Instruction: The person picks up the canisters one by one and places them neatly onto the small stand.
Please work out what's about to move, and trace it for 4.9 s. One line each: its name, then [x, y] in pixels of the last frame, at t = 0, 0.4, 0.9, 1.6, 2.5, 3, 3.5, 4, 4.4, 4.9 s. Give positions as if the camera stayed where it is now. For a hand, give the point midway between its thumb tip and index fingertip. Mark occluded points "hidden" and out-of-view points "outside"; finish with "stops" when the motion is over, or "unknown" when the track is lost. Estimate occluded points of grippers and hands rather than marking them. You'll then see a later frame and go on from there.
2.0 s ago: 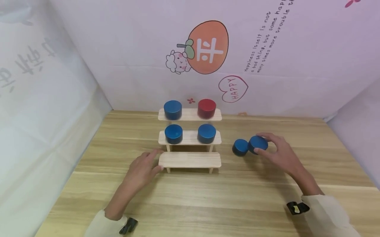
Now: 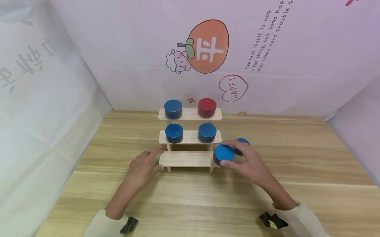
blue round canister: [224, 155] [217, 157] [202, 162] [188, 160] [179, 158] [177, 157] stops
right hand: [224, 153] [217, 156] [201, 161] [188, 158] [180, 157] [178, 155] [177, 155] [178, 156] [183, 158] [192, 157]

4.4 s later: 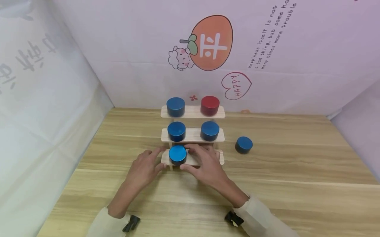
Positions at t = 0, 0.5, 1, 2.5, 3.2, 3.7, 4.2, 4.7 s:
right hand: [186, 156] [195, 155] [212, 155] [251, 144] [260, 143] [258, 138] [252, 140] [247, 140]

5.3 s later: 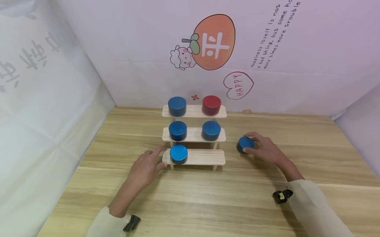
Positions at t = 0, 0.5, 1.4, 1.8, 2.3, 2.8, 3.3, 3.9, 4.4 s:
blue round canister: [245, 145] [248, 145] [247, 146] [243, 148] [231, 154] [219, 154] [213, 154] stops
right hand: [247, 142] [249, 142] [249, 143] [245, 145] [233, 151] [221, 153] [213, 153] stops

